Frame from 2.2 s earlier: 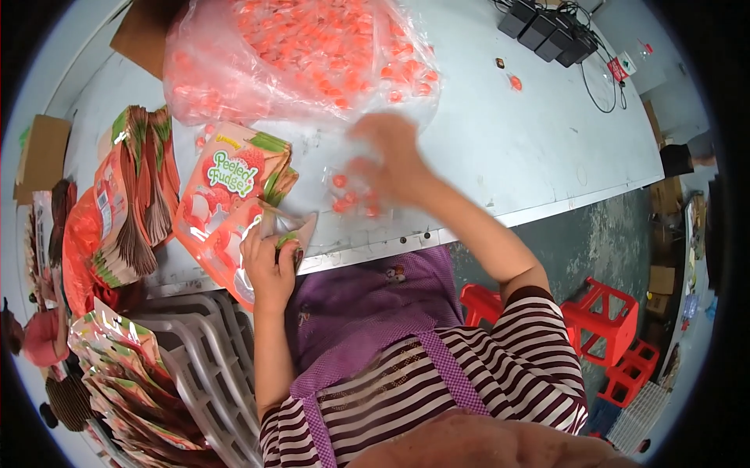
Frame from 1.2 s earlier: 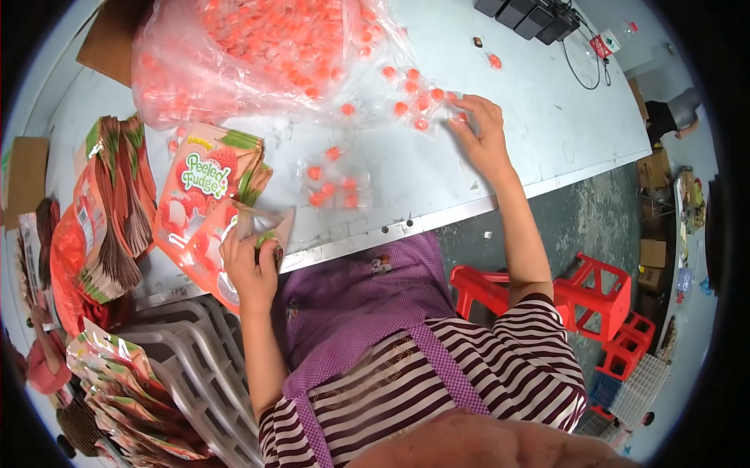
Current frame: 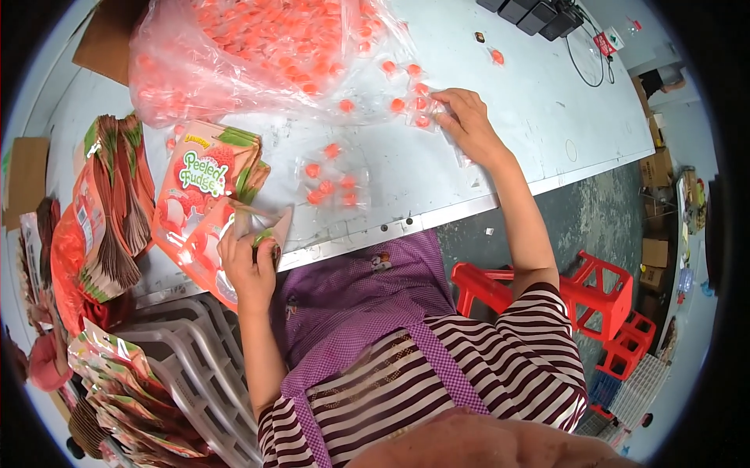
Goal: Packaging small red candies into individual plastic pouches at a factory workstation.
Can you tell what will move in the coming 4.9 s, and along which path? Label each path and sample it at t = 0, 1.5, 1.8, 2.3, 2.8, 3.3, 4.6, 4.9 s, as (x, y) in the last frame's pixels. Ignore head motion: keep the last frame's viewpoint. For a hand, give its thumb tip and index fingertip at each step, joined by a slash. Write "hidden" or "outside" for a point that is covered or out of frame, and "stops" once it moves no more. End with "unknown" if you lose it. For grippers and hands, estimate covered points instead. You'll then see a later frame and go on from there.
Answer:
handful of wrapped red candies: (417, 103) (395, 159) (384, 164) stops
right hand: (438, 118)/(433, 98) (401, 173)/(391, 148) (386, 107)/(382, 82) (423, 126)/(418, 110) (344, 103)/(338, 66) (336, 106)/(337, 77) (385, 196)/(376, 153) (387, 208)/(374, 153)

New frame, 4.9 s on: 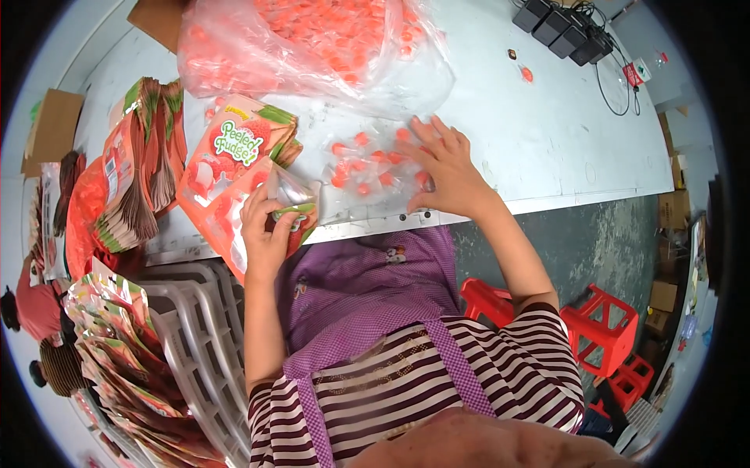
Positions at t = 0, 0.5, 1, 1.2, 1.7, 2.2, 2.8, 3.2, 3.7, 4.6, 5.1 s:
red Peeled Fudge pouch: (253, 212) (253, 211) (258, 214) (265, 215) (264, 223) (267, 218) (265, 222) (272, 235) (272, 273) (267, 265) (284, 211)
handful of wrapped red candies: (410, 161) (421, 165) (458, 149) (366, 176) (323, 188) (323, 184) hidden hidden hidden hidden hidden
left hand: (292, 215)/(279, 209) (289, 216)/(277, 209) (304, 214)/(295, 208) (307, 217)/(300, 210) (309, 223)/(303, 214) (316, 225)/(311, 213) (303, 219)/(296, 213) (305, 220)/(298, 219) (288, 272)/(282, 267) (252, 281)/(246, 287) (305, 212)/(302, 203)
right hand: (408, 202)/(401, 147) (411, 185)/(416, 161) (427, 147)/(434, 141) (362, 143)/(355, 149) (324, 170)/(314, 178) (312, 184)/(316, 175) (311, 212)/(309, 211) (292, 170)/(295, 179) (312, 302)/(295, 277) (347, 188)/(341, 165) (360, 156)/(376, 153)

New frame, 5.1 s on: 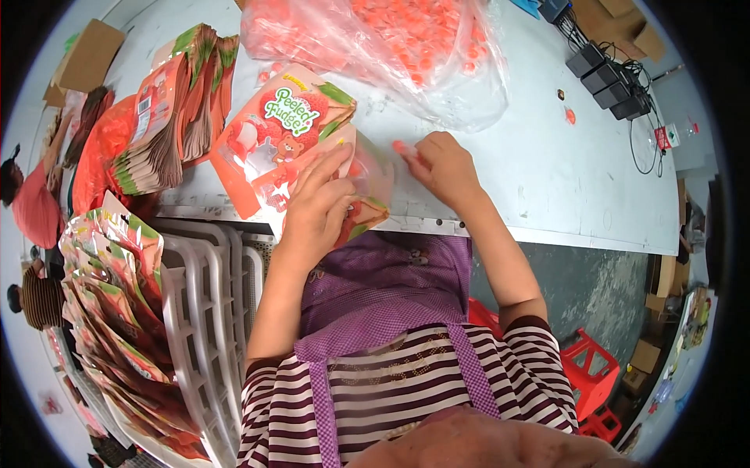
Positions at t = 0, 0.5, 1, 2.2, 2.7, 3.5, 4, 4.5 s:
red Peeled Fudge pouch: (328, 190) (325, 187) (329, 189) (331, 221) (333, 210) (347, 217) (341, 234) (341, 266)
left hand: (348, 196)/(348, 186) (361, 193)/(362, 183) (364, 191)/(367, 183) (342, 205)/(343, 203) (319, 212)/(312, 208) (360, 208)/(361, 201) (362, 214)/(361, 210) (359, 250)/(360, 244)
right hand: (407, 155)/(423, 157) (407, 176)/(429, 171) (406, 110)/(403, 128) (335, 181)/(325, 131) (407, 215)/(405, 171) (441, 152)/(448, 156) (385, 191)/(381, 186) (372, 258)/(356, 242)

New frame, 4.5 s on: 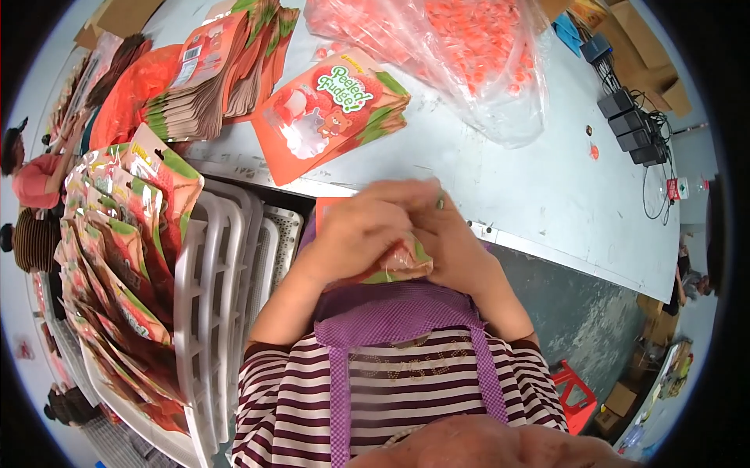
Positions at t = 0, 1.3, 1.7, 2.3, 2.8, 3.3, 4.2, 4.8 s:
red Peeled Fudge pouch: (377, 248) (374, 281) (387, 254) (388, 221) (384, 216) (381, 238) (377, 255) (388, 250)
left hand: (399, 235)/(403, 229) (385, 260)/(388, 262) (343, 241)/(341, 240) (336, 231)/(333, 221) (343, 224)/(340, 208) (359, 251)/(354, 229) (363, 261)/(359, 250) (341, 293)/(335, 242)
right hand: (407, 246)/(396, 227) (412, 279)/(398, 256) (421, 231)/(415, 206) (437, 213)/(444, 213) (448, 201)/(454, 208) (416, 228)/(419, 219) (400, 250)/(401, 239) (428, 227)/(424, 225)

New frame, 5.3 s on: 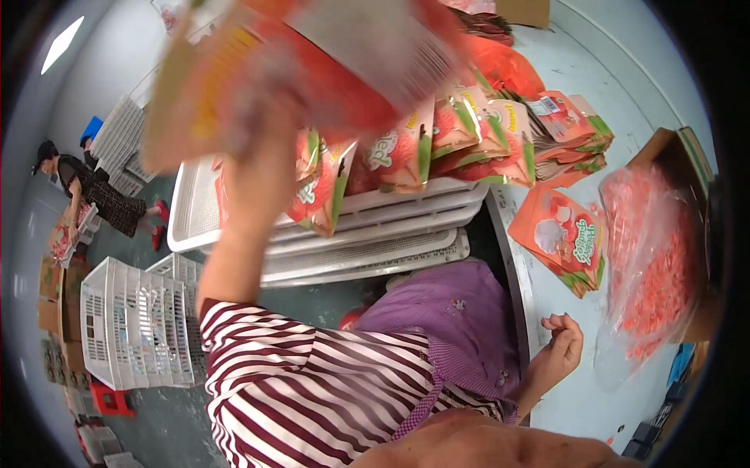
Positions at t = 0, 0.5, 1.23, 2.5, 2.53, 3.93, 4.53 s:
red Peeled Fudge pouch: (311, 64) (239, 158) (233, 187) (247, 184) (241, 186) (288, 161) hidden
left hand: (301, 108)/(295, 97) (234, 183)/(225, 158) (192, 146)/(195, 143) (231, 138)/(246, 131) (227, 137)/(243, 131) (293, 260)/(322, 244) (553, 278)/(570, 256)
right hand: (569, 331)/(563, 316) (553, 300)/(543, 291) (512, 283)/(505, 279) (571, 313)/(582, 303) (570, 312)/(582, 301) (562, 313)/(573, 303) (556, 309)/(567, 303)

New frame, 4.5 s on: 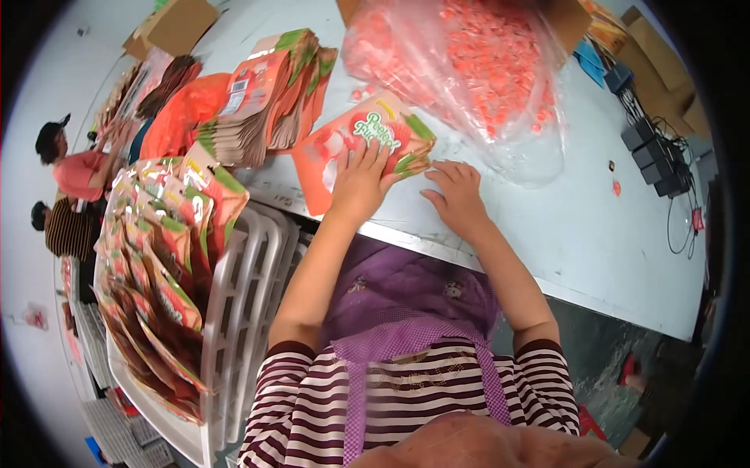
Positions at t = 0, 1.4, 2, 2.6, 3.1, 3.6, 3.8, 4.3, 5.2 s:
red Peeled Fudge pouch: (357, 150) (354, 177) (355, 176) (369, 185) (372, 170) (368, 176) (371, 176) (368, 171) (369, 170)
left hand: (393, 180)/(383, 149) (379, 219)/(384, 217) (390, 220)/(389, 227) (374, 235)/(371, 229) (383, 238)/(391, 227) (381, 187)/(379, 189) stops
right hand: (427, 193)/(429, 177) (396, 224)/(406, 222) (396, 230)/(402, 219) (433, 213)/(439, 207) (431, 216)/(433, 211) (504, 81)/(517, 68) (478, 63)/(494, 53) (484, 114)/(483, 104) (442, 102)/(439, 86)

